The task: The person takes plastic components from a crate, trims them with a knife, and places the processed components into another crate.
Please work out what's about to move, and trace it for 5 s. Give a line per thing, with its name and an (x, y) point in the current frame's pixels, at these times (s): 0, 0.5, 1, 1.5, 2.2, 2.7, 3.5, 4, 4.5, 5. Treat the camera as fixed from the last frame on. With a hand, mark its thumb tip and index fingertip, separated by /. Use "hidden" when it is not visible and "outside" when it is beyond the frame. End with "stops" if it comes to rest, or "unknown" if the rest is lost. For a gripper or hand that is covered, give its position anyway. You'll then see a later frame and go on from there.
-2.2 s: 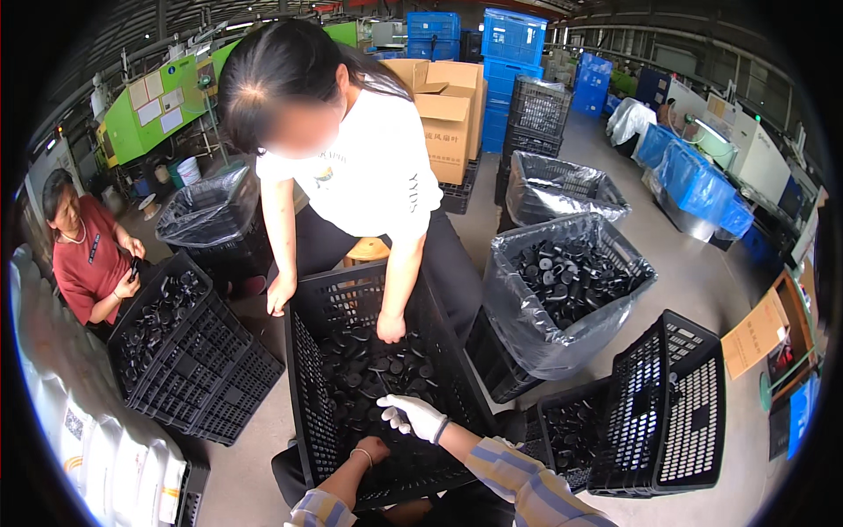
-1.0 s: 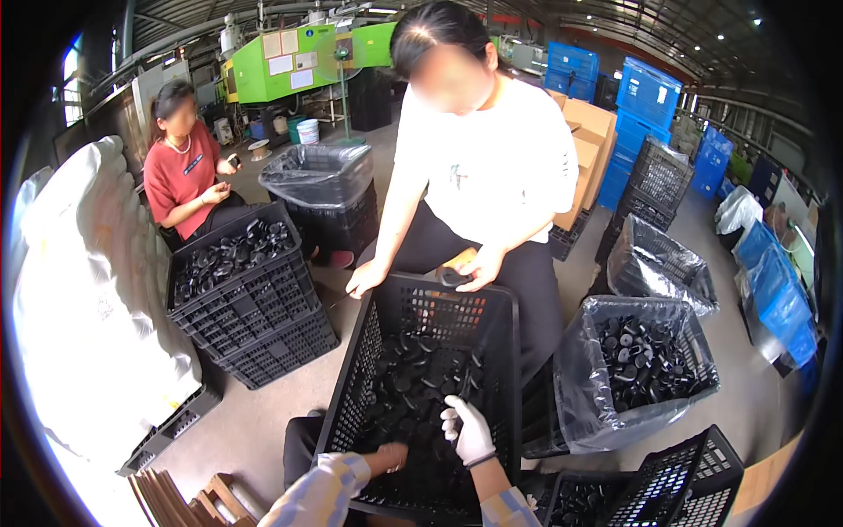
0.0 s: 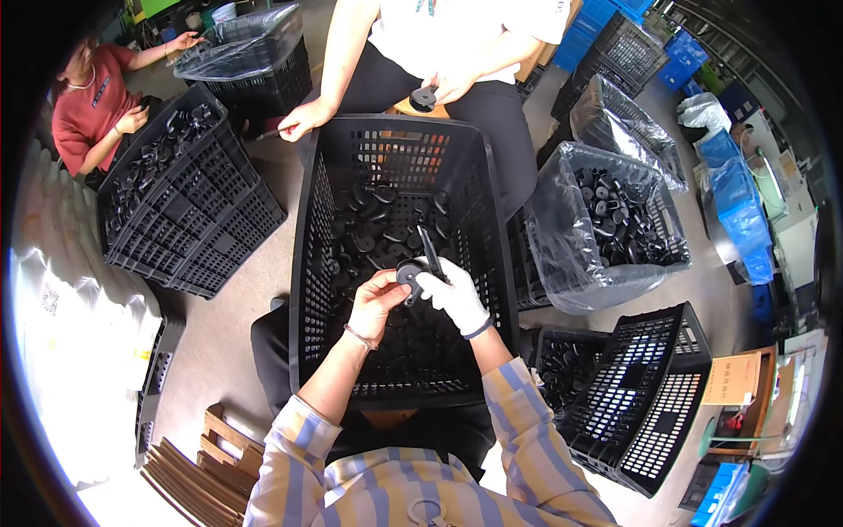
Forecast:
black utility knife: (429, 253) (417, 260) (423, 249) (433, 243) (446, 235) (444, 232) (420, 260) (443, 249) stops
black plastic component: hidden hidden hidden hidden hidden hidden (397, 304) (412, 283) (411, 267) (408, 263)
left hand: (408, 291)/(410, 278) (399, 281)/(406, 273) (406, 292)/(407, 287) (405, 298)/(406, 291) (347, 371)/(348, 354) (349, 370)/(355, 362) (392, 277)/(402, 292) (405, 293)/(406, 279) (394, 274)/(396, 264) (381, 261)/(391, 257)
right hand: (422, 276)/(419, 266) (424, 282)/(422, 265) (417, 278)/(415, 272) (553, 228)/(537, 221) (433, 241)/(422, 239) (429, 240)/(422, 243) (414, 281)/(406, 282) (427, 272)/(427, 265) (430, 274)/(434, 262) (430, 266)/(431, 260)

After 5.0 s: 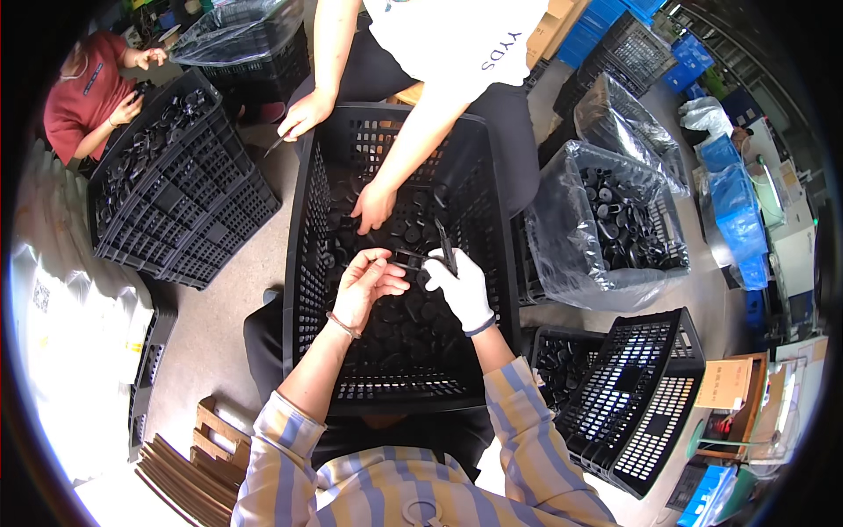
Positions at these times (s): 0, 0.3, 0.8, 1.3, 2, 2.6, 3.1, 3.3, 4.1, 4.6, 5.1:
black utility knife: (445, 248) (449, 239) hidden hidden (431, 236) (421, 255) (405, 261) (400, 267) (431, 238) (417, 253) (425, 257)
left hand: (380, 259)/(390, 254) (372, 263)/(376, 258) (391, 303)/(392, 296) (328, 357)/(332, 335) (350, 307)/(352, 303) (369, 359)/(366, 348) (358, 358)/(358, 347) (357, 359)/(358, 347) (409, 311)/(407, 303) (401, 291)/(383, 253) (400, 289)/(398, 276)
right hand: (431, 265)/(432, 258) (436, 262)/(433, 265) (522, 227)/(501, 220) (429, 233)/(411, 234) (416, 248)/(411, 249) (416, 275)/(417, 271) (402, 279)/(405, 271) (397, 284)/(400, 276) (420, 255)/(421, 249) (408, 280)/(406, 277) (411, 279)/(414, 270)

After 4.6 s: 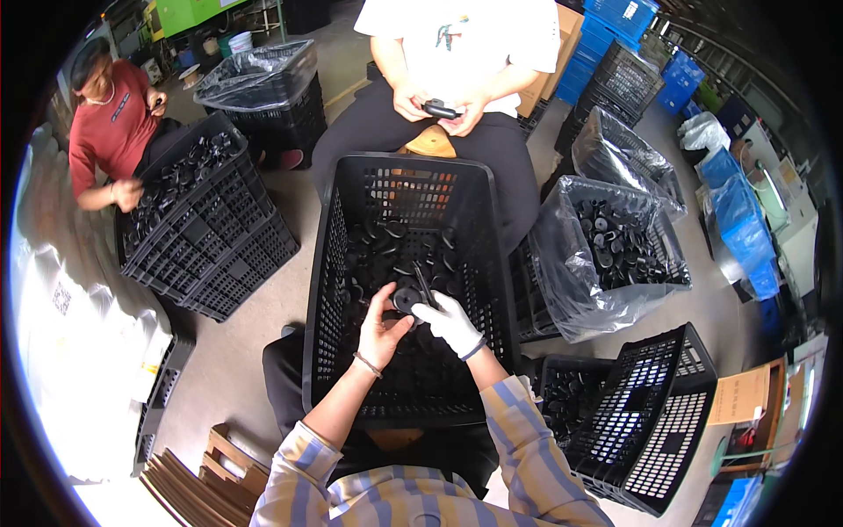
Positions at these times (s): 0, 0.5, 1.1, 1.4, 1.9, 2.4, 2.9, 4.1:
black utility knife: (424, 286) (432, 290) (437, 281) (436, 282) (433, 284) (435, 281) (434, 281) (477, 280)
left hand: (411, 320)/(394, 286) (410, 318)/(407, 307) (409, 326)/(416, 313) (411, 326)/(413, 316) (399, 316)/(403, 305) (394, 297)/(400, 291) (390, 295)/(398, 286) (395, 322)/(398, 322)
right hand: (417, 310)/(415, 308) (419, 310)/(422, 303) (426, 302)/(424, 303) (424, 303)/(424, 297) (426, 302)/(422, 306) (428, 299)/(422, 297) (429, 301)/(422, 292) (465, 283)/(450, 284)

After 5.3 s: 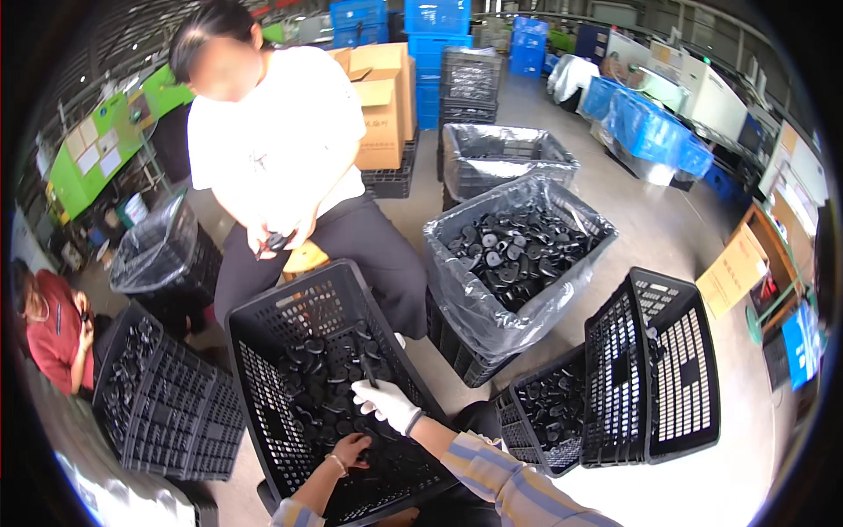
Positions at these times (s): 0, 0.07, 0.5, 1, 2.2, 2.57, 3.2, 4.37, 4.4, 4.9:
black utility knife: (369, 374) (363, 378) (363, 378) (363, 377) hidden hidden (363, 363) (344, 402) (344, 400) (351, 392)
black plastic component: hidden (360, 429) (361, 418) (350, 411) (397, 326) hidden hidden hidden hidden hidden
left hand: (375, 445)/(368, 444) (356, 430)/(357, 429) (351, 427)/(352, 429) (342, 423)/(336, 413) (308, 416)/(311, 411) (343, 434)/(344, 431) (347, 492)/(330, 463) (332, 431)/(326, 418) (332, 431)/(325, 417) (316, 418)/(332, 426)
right hand: (358, 388)/(354, 389) (354, 393)/(354, 392) (351, 399)/(350, 397) (354, 394)/(353, 393) (409, 335)/(391, 344) (373, 361)/(360, 361) (352, 366)/(334, 371) (338, 425)/(333, 422) (339, 423)/(333, 418) (346, 413)/(338, 399)

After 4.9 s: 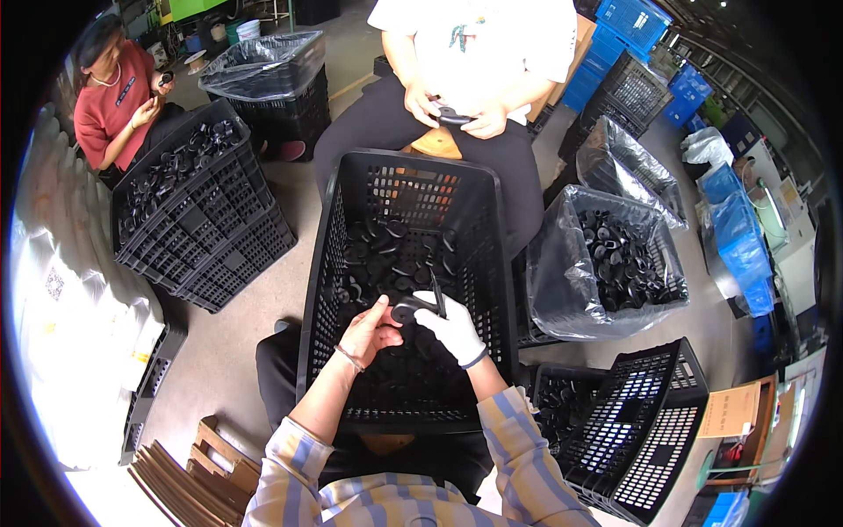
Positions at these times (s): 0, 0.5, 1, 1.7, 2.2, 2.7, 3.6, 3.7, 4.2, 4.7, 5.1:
black utility knife: (437, 291) (446, 285) (446, 287) (548, 280) (485, 295) (485, 295) (439, 293) (442, 295) (442, 300) (444, 294) (458, 293)
black plastic component: (407, 310) (410, 305) (406, 304) (618, 244) hidden hidden hidden hidden hidden hidden hidden
black plastic component: hidden hidden hidden hidden hidden hidden (410, 328) (412, 326) (413, 312) (411, 311) (527, 264)
left hand: (384, 299)/(394, 315) (400, 320)/(400, 309) (392, 319)/(394, 306) (368, 301)/(367, 294) (354, 377)/(357, 374) (372, 341)/(383, 326) (386, 315)/(396, 317) (394, 323)/(398, 316) (399, 326)/(403, 315) (394, 321)/(399, 308) (365, 303)/(366, 296)
right hand: (421, 309)/(419, 291) (427, 307)/(425, 288) (441, 294)/(427, 289) (547, 276)/(532, 252) (495, 270)/(479, 266) (493, 275)/(475, 268) (421, 312)/(419, 314) (424, 312)/(423, 311) (425, 316)/(424, 308) (426, 315)/(425, 300) (537, 281)/(518, 276)

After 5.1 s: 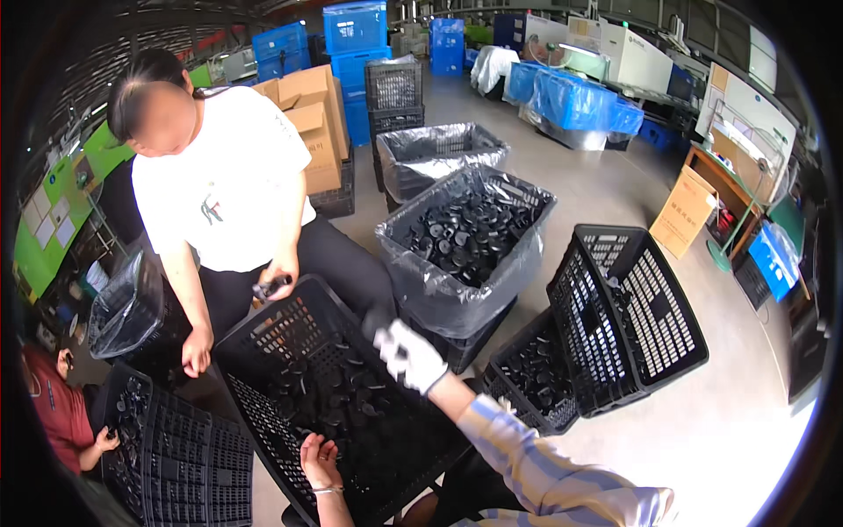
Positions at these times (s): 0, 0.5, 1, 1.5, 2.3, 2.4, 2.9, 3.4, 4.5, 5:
black utility knife: (357, 382) (369, 370) (368, 371) (351, 378) (346, 396) (344, 391) (346, 388) hidden (376, 368) (349, 385)
black plastic component: hidden hidden hidden hidden (337, 422) (336, 418) (337, 416) (379, 298) hidden hidden
left hand: (311, 440)/(310, 434) (353, 456)/(354, 454) (387, 494)/(365, 481) (353, 451)/(347, 445) (339, 435)/(333, 427) (334, 434)/(332, 426) (332, 430)/(331, 422) (314, 440)/(313, 435) (371, 443)/(361, 432) (335, 427)/(321, 419)
right hand: (394, 328)/(380, 336) (361, 355)/(348, 363) (358, 367)/(344, 372) (343, 394)/(344, 394) (349, 416)/(342, 410) (347, 417)/(337, 406) (350, 412)/(340, 401) (393, 316)/(371, 321) (364, 358)/(352, 363) (350, 408)/(344, 406)

